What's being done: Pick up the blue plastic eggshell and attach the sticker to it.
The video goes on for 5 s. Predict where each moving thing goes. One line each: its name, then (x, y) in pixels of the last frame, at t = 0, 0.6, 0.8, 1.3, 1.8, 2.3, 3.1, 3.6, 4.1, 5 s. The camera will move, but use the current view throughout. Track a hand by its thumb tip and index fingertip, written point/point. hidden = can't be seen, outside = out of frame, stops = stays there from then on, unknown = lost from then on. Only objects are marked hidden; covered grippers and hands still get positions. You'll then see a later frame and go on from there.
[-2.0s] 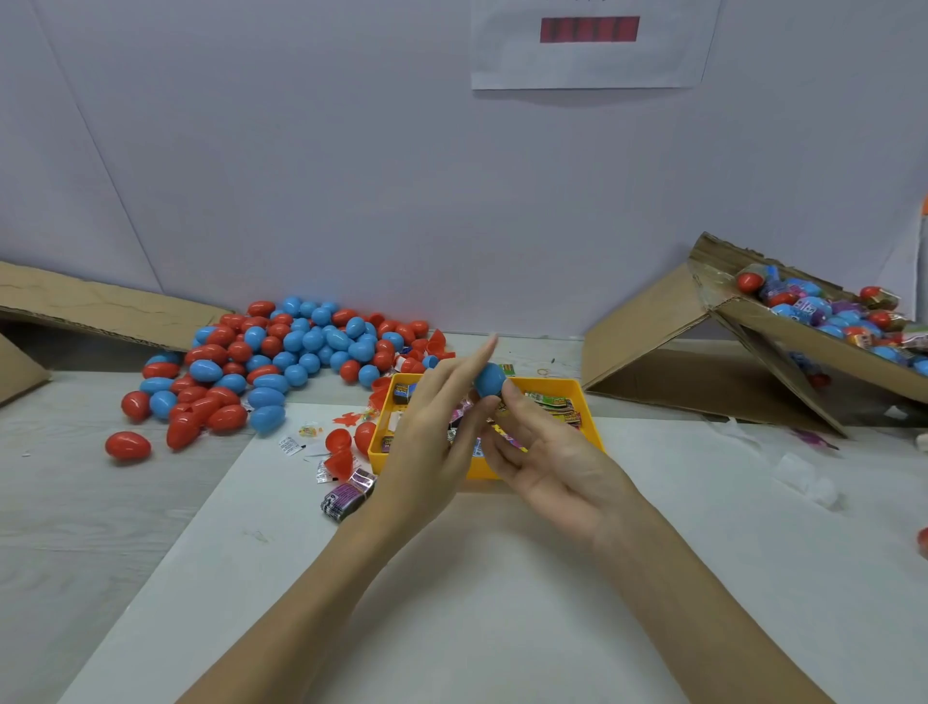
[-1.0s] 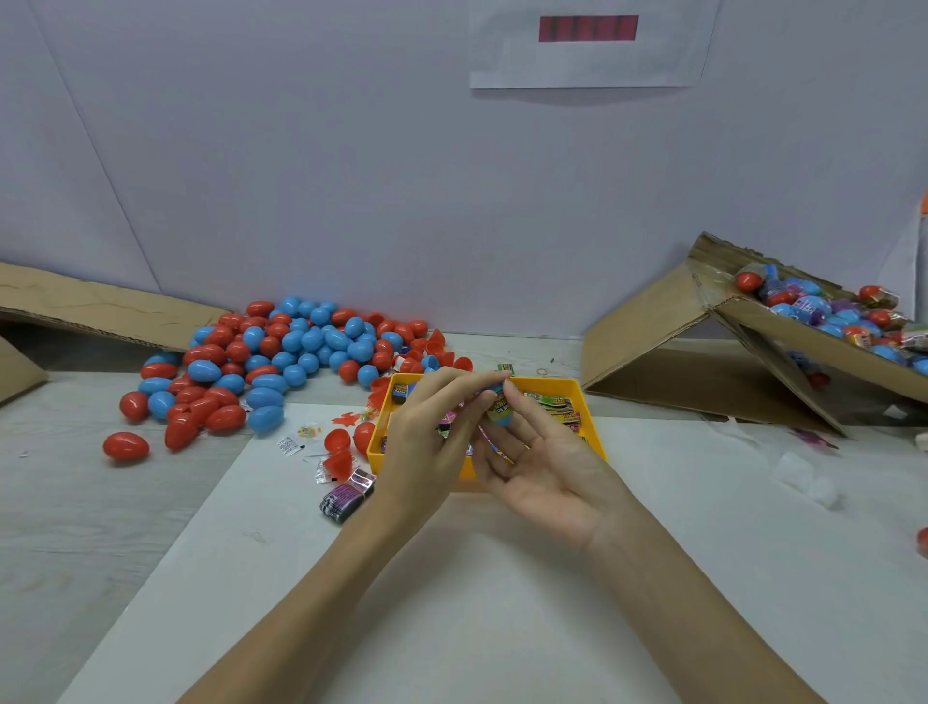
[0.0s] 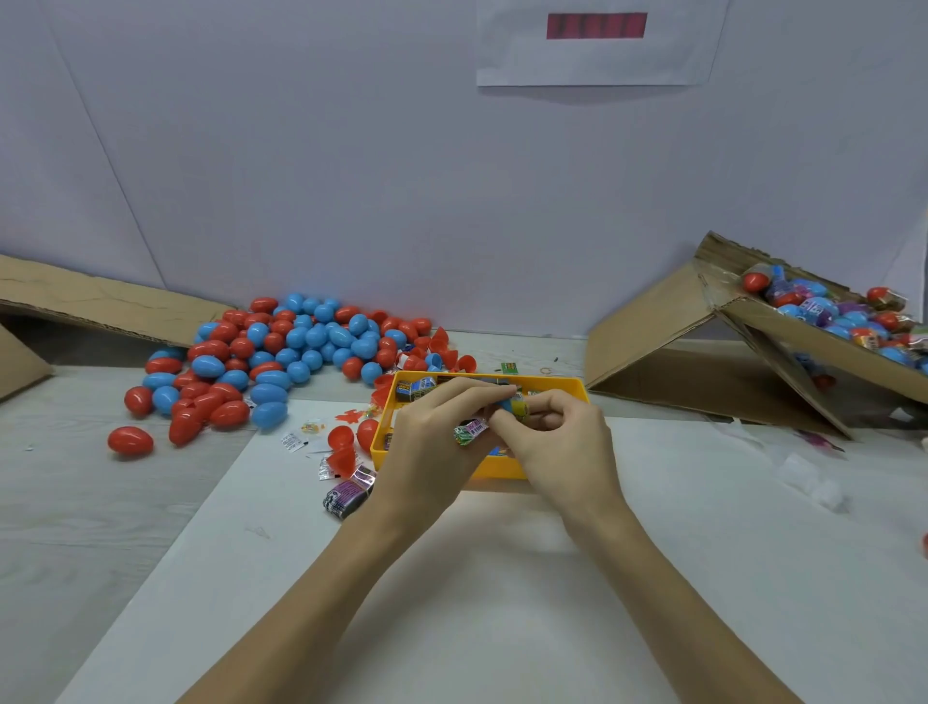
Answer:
blue plastic egg: (509, 406) (502, 407) (504, 406) (779, 292) hidden hidden hidden hidden hidden hidden
blue plastic egg: (268, 414) (268, 414) (268, 414) (268, 414) (251, 416) (341, 379) (495, 389) (463, 383) (467, 389) (499, 426)
blue printed sticker sleeve: hidden hidden hidden hidden hidden hidden hidden hidden (515, 419) (531, 404)
left hand: (503, 426)/(504, 387) (496, 429)/(501, 391) (494, 430)/(502, 386) (463, 398)/(460, 386) (331, 389)/(314, 375) (357, 375)/(360, 366) (494, 405)/(494, 373) (466, 388)/(463, 364) (468, 394)/(467, 369) (505, 420)/(521, 407)
right hand: (489, 408)/(509, 407) (486, 414)/(504, 405) (489, 410)/(496, 398) (672, 266)/(643, 280) (575, 383)/(555, 375) (572, 385)/(551, 379) (528, 384)/(508, 390) (508, 428)/(503, 426) (523, 410)/(529, 408) (534, 398)/(532, 408)

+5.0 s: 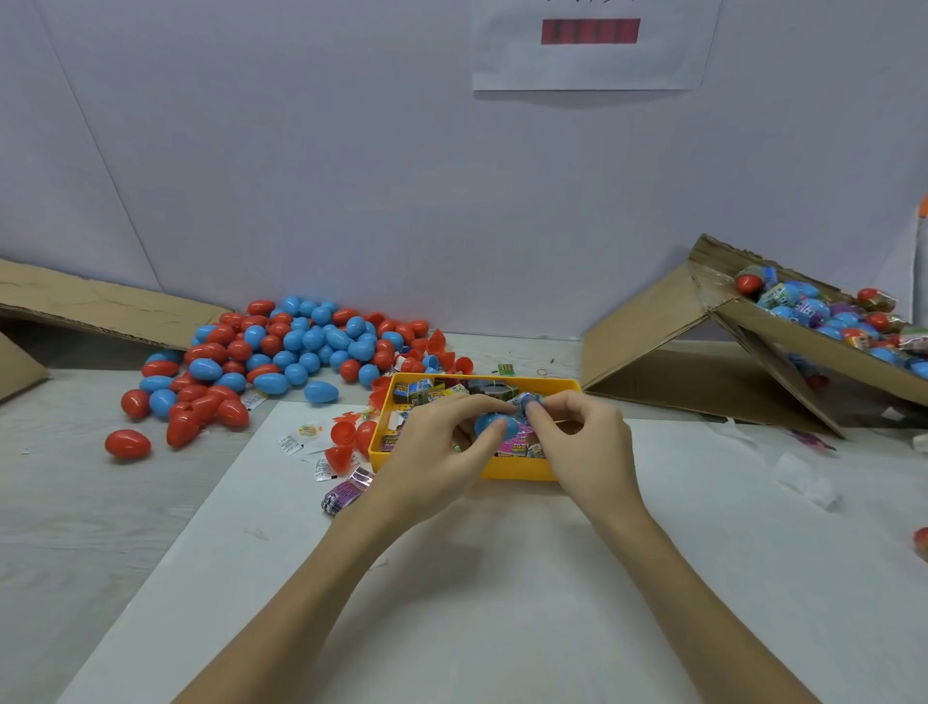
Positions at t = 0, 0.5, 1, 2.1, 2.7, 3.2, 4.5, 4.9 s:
blue plastic egg: (496, 427) (492, 409) (487, 407) (492, 402) (495, 398) (499, 388) (501, 409) (513, 414)
blue printed sticker sleeve: (528, 405) (532, 390) (519, 400) (510, 396) (512, 395) (508, 404) (501, 412) (515, 415)
left hand: (502, 421)/(518, 408) (492, 405)/(504, 389) (491, 402)/(500, 386) (492, 400)/(494, 381) (506, 419)/(495, 368) (506, 404)/(508, 362) (505, 426)/(511, 371) (505, 432)/(515, 392)
right hand: (531, 399)/(529, 409) (527, 407)/(529, 390) (521, 403)/(512, 403) (519, 400)/(516, 384) (517, 401)/(509, 386) (516, 389)/(489, 393) (505, 398)/(487, 408) (499, 410)/(501, 394)

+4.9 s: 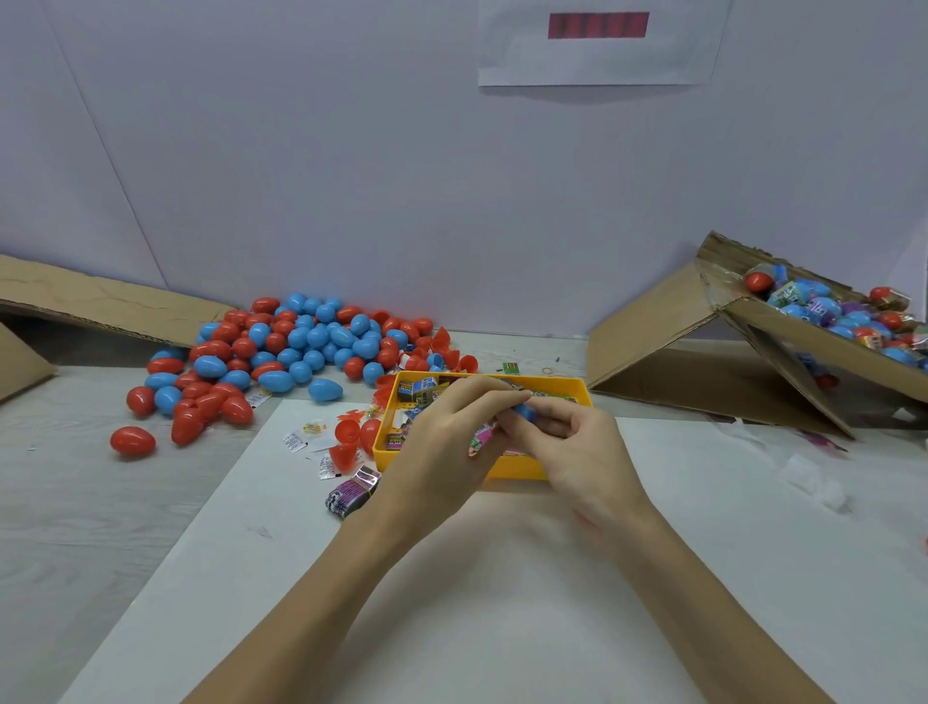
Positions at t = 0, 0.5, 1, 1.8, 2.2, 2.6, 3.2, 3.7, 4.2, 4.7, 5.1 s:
blue plastic egg: (325, 390) (325, 390) (325, 390) (329, 390) (338, 384) (481, 399) (499, 400) (500, 408) (474, 394) (474, 398) (466, 391)
blue printed sticker sleeve: (521, 414) (503, 404) (520, 402) hidden hidden hidden hidden hidden hidden hidden hidden
left hand: (510, 432)/(520, 390) (494, 421)/(506, 384) (500, 435)/(510, 378) (334, 398)/(332, 373) (361, 389)/(353, 376) (484, 416)/(479, 381) (506, 419)/(504, 373) (508, 419)/(503, 381) (480, 399)/(478, 381) (482, 401)/(478, 381) (475, 396)/(480, 370)
right hand: (505, 409)/(506, 393) (501, 408)/(507, 393) (516, 407)/(517, 402) (571, 394)/(554, 373) (571, 396)/(555, 376) (510, 403)/(502, 374) (519, 397)/(513, 388) (521, 395)/(517, 392) (511, 417)/(507, 439) (518, 427)/(522, 398) (513, 417)/(523, 411)

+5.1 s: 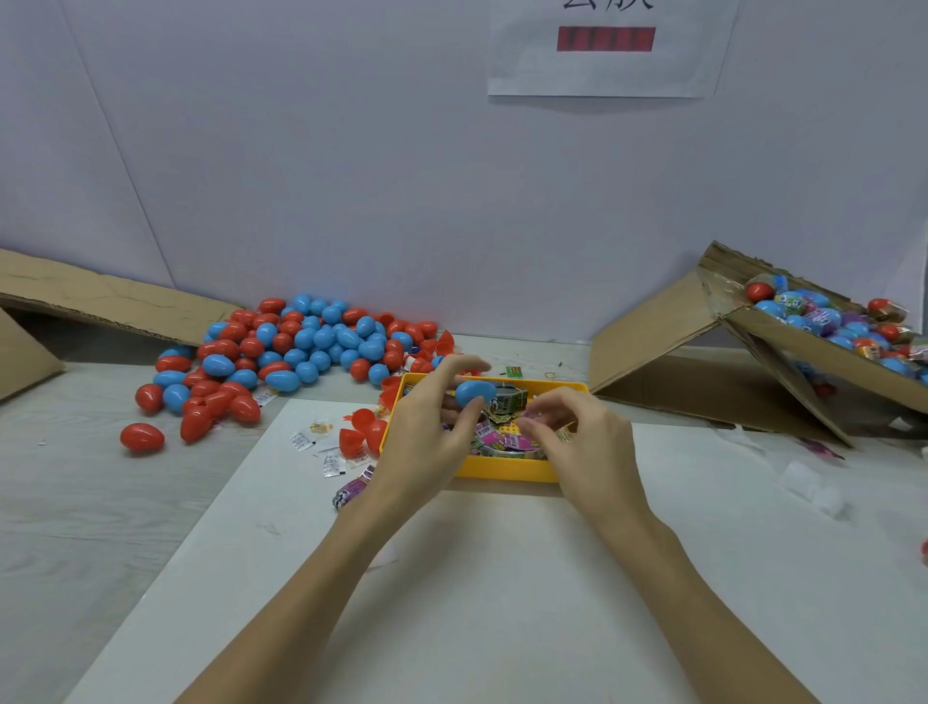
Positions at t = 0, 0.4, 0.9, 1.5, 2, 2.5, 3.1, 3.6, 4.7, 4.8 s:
blue plastic egg: (476, 393) (476, 417) (464, 403) (502, 403) (497, 398) (499, 394) (506, 383) (512, 387) (510, 412) (505, 418)
pink printed sticker sleeve: (531, 420) (505, 404) (496, 406) (532, 405) (516, 398) (517, 385) (519, 393) (518, 405) (517, 408) (525, 399)
left hand: (481, 398)/(486, 373) (512, 397)/(509, 409) (493, 389)/(499, 395) (507, 415)/(505, 373) (505, 404)/(497, 367) (504, 401)/(502, 373) (509, 401)/(505, 355) (505, 396)/(519, 363) (514, 426)/(518, 377) (510, 427)/(516, 386)
right hand: (518, 419)/(528, 414) (500, 429)/(500, 388) (504, 403)/(506, 388) (535, 390)/(529, 404) (522, 404)/(519, 393) (523, 397)/(523, 380) (526, 387)/(502, 386) (523, 389)/(496, 389) (510, 404)/(507, 401) (503, 407)/(508, 405)

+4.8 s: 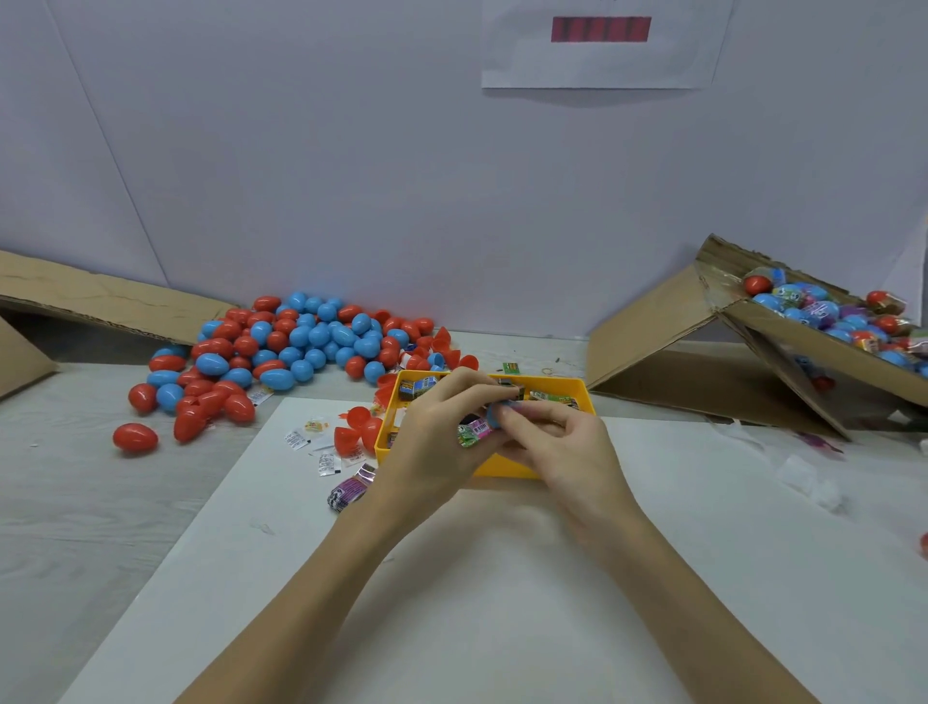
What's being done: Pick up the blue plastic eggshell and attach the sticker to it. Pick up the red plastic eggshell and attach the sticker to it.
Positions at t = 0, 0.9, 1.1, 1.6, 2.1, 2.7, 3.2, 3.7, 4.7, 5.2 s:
blue plastic egg: (500, 415) (600, 317) (806, 269) hidden hidden hidden hidden hidden hidden hidden
red plastic egg: (239, 409) (239, 409) (239, 409) hidden hidden (479, 394) (506, 400) (502, 403) (475, 410) (461, 413)
blue plastic egg: (277, 379) (277, 379) (277, 379) (277, 379) (327, 389) (349, 388) stops
pink printed sticker sleeve: (521, 396) (593, 320) (805, 274) hidden hidden hidden hidden hidden hidden hidden
left hand: (505, 424)/(511, 382) (499, 412)/(493, 374) (469, 402)/(471, 390) (309, 388)/(291, 363) (319, 407)/(339, 379) (491, 422)/(488, 369) (510, 431)/(504, 381) (500, 408)/(498, 380) (496, 414)/(490, 392) (489, 410)/(489, 401)
right hand: (498, 404)/(504, 402) (613, 311)/(594, 314) (709, 257)/(647, 286) (582, 378)/(558, 373) (580, 380)/(554, 376) (530, 390)/(517, 383) (499, 412)/(503, 379) (517, 397)/(509, 392) (530, 407)/(532, 394) (530, 408)/(515, 396)

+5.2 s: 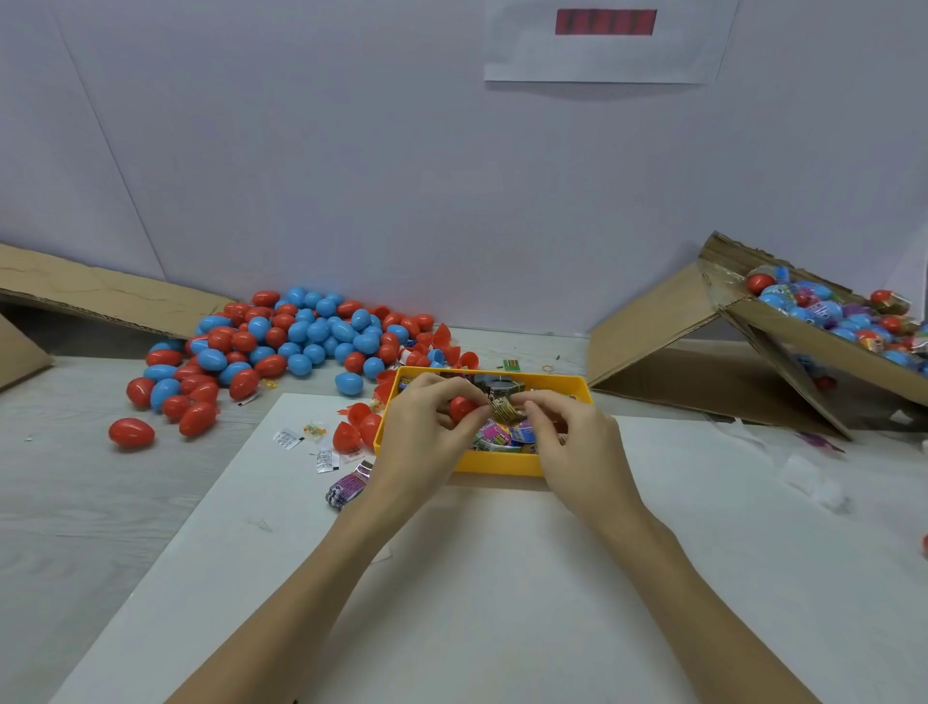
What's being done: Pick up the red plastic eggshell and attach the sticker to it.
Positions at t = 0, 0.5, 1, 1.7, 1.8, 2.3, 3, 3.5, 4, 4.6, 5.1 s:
red plastic egg: (463, 409) (461, 409) (457, 407) (478, 427) (473, 422) (463, 414) (501, 404) (497, 395) stops
yellow printed sticker sleeve: (506, 409) (499, 412) (499, 407) (494, 405) (499, 399) (494, 417) (528, 401) (523, 389) (510, 392) stops
left hand: (489, 407)/(489, 397) (485, 404)/(489, 397) (479, 397)/(485, 394) (492, 392)/(498, 403) (487, 391)/(491, 399) (491, 418)/(495, 413) (501, 410)/(503, 380) (499, 395)/(498, 369) (495, 389)/(501, 372) (497, 389)/(503, 375) (496, 387)/(501, 366)
right hand: (531, 405)/(515, 393) (507, 417)/(508, 420) (521, 400)/(512, 375) (513, 414)/(503, 395) (520, 407)/(501, 374) (499, 423)/(499, 422) (531, 389)/(529, 404) (538, 384)/(525, 389) (527, 389)/(519, 386) (518, 396)/(523, 371) (512, 400)/(515, 375)

